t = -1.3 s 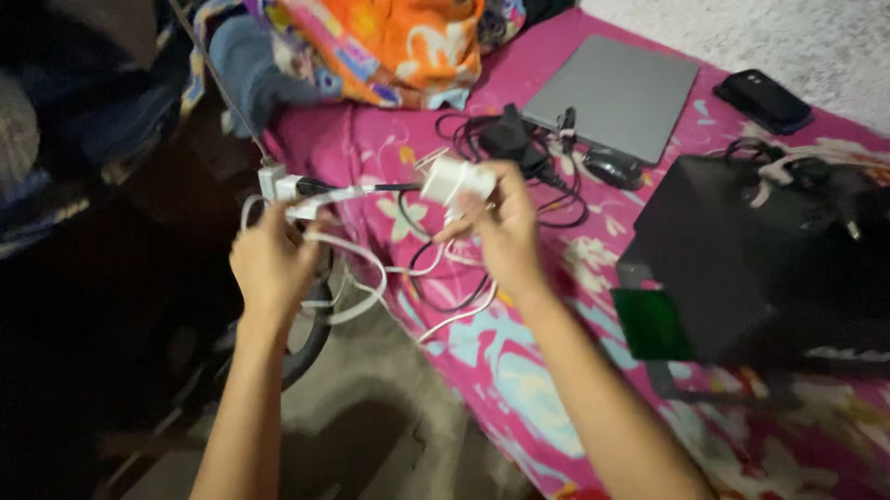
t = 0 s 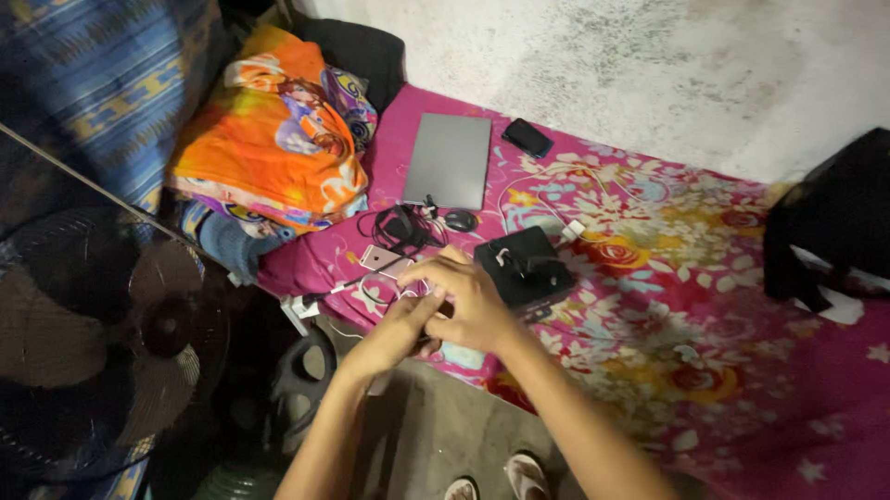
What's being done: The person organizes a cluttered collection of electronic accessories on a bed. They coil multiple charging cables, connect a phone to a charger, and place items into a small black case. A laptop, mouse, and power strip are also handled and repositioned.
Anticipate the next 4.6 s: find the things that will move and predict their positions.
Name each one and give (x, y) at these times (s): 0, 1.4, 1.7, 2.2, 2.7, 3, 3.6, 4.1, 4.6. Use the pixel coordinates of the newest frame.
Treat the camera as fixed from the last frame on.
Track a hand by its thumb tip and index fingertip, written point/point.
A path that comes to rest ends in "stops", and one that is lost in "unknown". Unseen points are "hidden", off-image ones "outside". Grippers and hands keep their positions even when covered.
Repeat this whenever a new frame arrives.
white charger with long cable: (424, 299) (524, 358) (511, 338) (424, 338) (463, 354) (429, 403) (487, 277) (518, 249) (560, 237)
left hand: (442, 295)/(451, 322) (524, 318)/(577, 290) (484, 278)/(505, 230) (292, 310)/(328, 259) (449, 316)/(460, 280) (396, 309)/(465, 246) (491, 236)/(495, 259) (499, 163)/(526, 124) (549, 211)/(567, 203)
right hand: (431, 313)/(413, 284) (529, 278)/(509, 266) (498, 359)/(488, 344) (582, 297)/(573, 298) (555, 264)/(548, 257) (465, 240)/(450, 248) (546, 286)/(549, 292) (541, 294)/(541, 292) (572, 166)/(571, 161)

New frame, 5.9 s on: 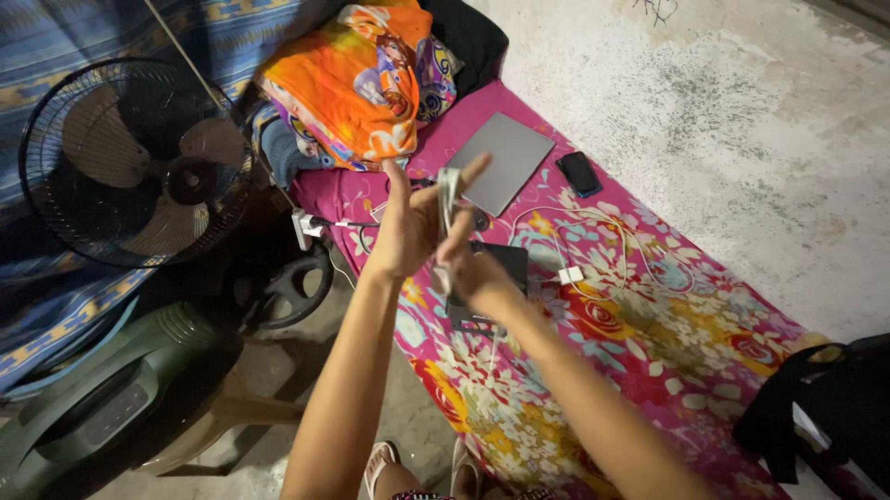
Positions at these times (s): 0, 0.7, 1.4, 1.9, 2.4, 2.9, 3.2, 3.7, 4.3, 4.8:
white charger with long cable: (446, 215) (400, 247) (407, 260) (401, 237) (402, 219) (415, 233) (444, 282) (447, 269) (423, 241) (452, 258)
left hand: (381, 169)/(487, 169) (369, 174)/(395, 159) (380, 206)/(454, 226) (383, 192)/(414, 155) (397, 183)/(423, 155) (453, 246)/(414, 180) (439, 245)/(478, 264) (429, 214)/(429, 245) (387, 192)/(396, 220) (414, 203)/(429, 234)
right hand: (455, 271)/(451, 261) (489, 284)/(487, 279) (443, 224)/(422, 217) (431, 256)/(414, 218) (458, 243)/(453, 246) (498, 316)/(492, 315) (444, 251)/(442, 243) (460, 227)/(462, 226) (503, 255)/(498, 284) (461, 215)/(435, 240)

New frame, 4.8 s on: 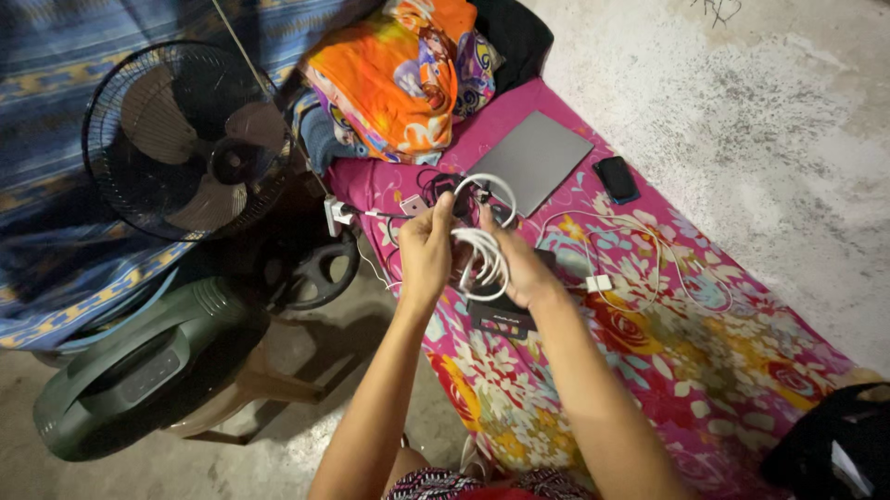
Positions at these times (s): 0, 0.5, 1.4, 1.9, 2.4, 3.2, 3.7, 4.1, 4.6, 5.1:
white charger with long cable: (480, 257) (463, 235) (459, 259) (477, 255) (461, 238) (458, 236) (449, 234) (441, 271) (423, 253) (411, 246)
left hand: (447, 199)/(458, 231) (423, 187)/(445, 208) (445, 213)/(451, 226) (459, 213)/(458, 232) (454, 214)/(448, 219) (420, 197)/(432, 224) (415, 200)/(432, 222) (418, 216)/(415, 247) (386, 223)/(398, 247) (376, 242)/(390, 259)
right hand: (492, 214)/(464, 238) (474, 250)/(496, 215) (583, 164)/(593, 150) (477, 248)/(469, 226) (491, 266)/(476, 249) (457, 242)/(458, 235) (459, 241)/(460, 218) (459, 287)/(456, 285) (436, 255)/(433, 233) (420, 244)/(419, 224)

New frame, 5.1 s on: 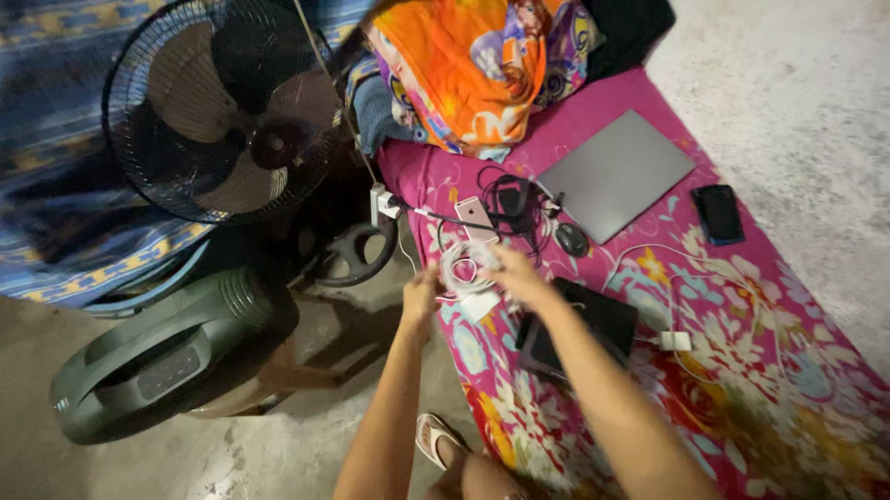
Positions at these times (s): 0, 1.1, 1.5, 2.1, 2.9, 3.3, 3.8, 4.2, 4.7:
white charger with long cable: (469, 271) (518, 293) stops
pink iPhone: (476, 219) (475, 209) (474, 237) (505, 214) (506, 214) (507, 217) (495, 227) (493, 228) (492, 234)
white phone charger with cable: (412, 264) (412, 264) (464, 278) (465, 289) (464, 284) (463, 283) (461, 277) (460, 282) (452, 286)
left hand: (429, 261)/(442, 281) (484, 284)/(474, 278) (484, 285)/(473, 275) (497, 277)/(486, 267) (501, 273)/(486, 261) (498, 273)/(483, 262) (476, 270)/(465, 262) (469, 275)/(466, 268) (455, 285)/(446, 280)
right hand: (479, 271)/(482, 244) (466, 230)/(484, 207) (475, 252)/(472, 213) (514, 182)/(488, 210) (508, 184)/(491, 207) (511, 185)/(489, 212) (486, 193)/(472, 222) (486, 195)/(472, 226) (480, 242)/(490, 211)

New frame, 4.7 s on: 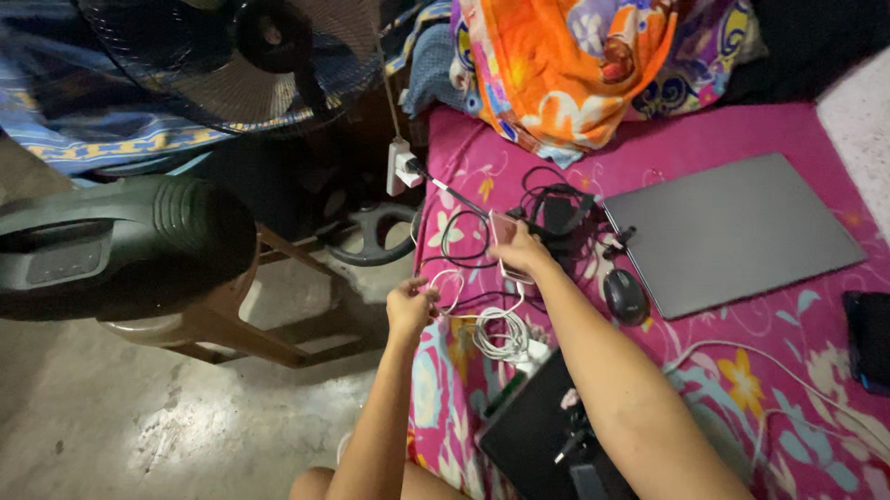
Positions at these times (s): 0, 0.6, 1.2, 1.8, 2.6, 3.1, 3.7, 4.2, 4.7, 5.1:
white phone charger with cable: (442, 294) (440, 307) (450, 315) (420, 240) (487, 250) (464, 299) (516, 291) (571, 285) (515, 275) (435, 243)
white power strip: (398, 165) (398, 165) (398, 165) (398, 165) (398, 165) (398, 165) (408, 222) (437, 240) (414, 257) (401, 247)
left hand: (435, 291)/(428, 281) (414, 258)/(416, 256) (426, 298)/(432, 287) (415, 233)/(413, 230) (431, 255)/(441, 249) (451, 253)/(462, 260) (482, 276)/(487, 261) (389, 259)/(413, 264) (389, 251)/(433, 246) (393, 241)/(417, 254)
right hand: (490, 253)/(519, 221) (481, 231)/(495, 224) (441, 255)/(446, 250) (483, 281)/(472, 278) (493, 192)/(486, 234) (475, 321)/(472, 315) (456, 234)/(459, 250) (473, 230)/(485, 248) (462, 247)/(490, 233) (436, 253)/(437, 225)

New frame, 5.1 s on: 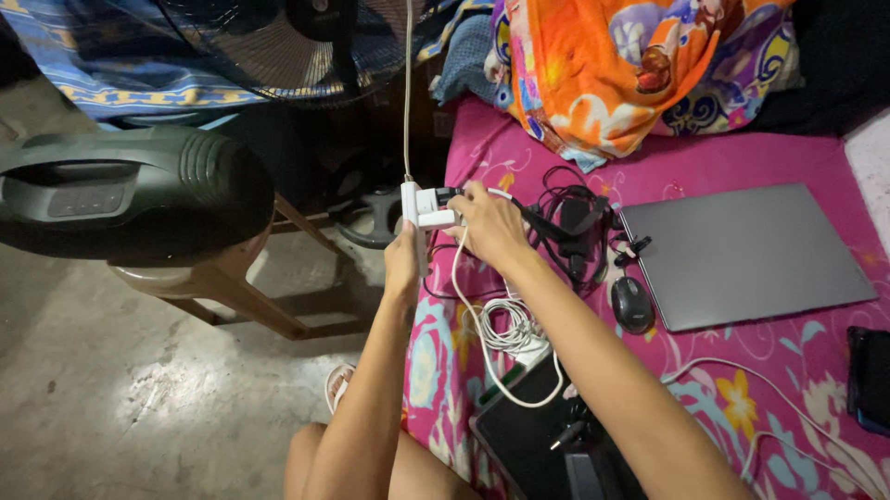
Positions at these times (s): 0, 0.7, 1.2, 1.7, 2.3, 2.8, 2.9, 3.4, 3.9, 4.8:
pink iPhone: (515, 254) (515, 254) (515, 254) (515, 254) (515, 254) (515, 254) (515, 254) (485, 215) (428, 197) (585, 242)
white phone charger with cable: (448, 225) (459, 230) (501, 246) (570, 262) (549, 302) (549, 309) (553, 310) (557, 311) (631, 243) (543, 380)
white power strip: (413, 226) (402, 202) (381, 218) (433, 136) stops
left hand: (405, 221)/(427, 236) (401, 208)/(403, 233) (397, 237)/(386, 233) (497, 281)/(499, 275) (503, 308)/(509, 294) (495, 292)/(493, 282) (488, 278)/(486, 280) (484, 237)/(485, 241) (414, 220)/(418, 219) (554, 242)/(571, 231)
right hand: (448, 235)/(452, 207) (457, 235)/(461, 216) (511, 252)/(510, 239) (570, 265)/(586, 270) (543, 315)/(546, 295) (543, 297)/(549, 292) (540, 292)/(554, 286) (521, 264)/(519, 266) (648, 194)/(639, 197) (548, 225)/(549, 221)

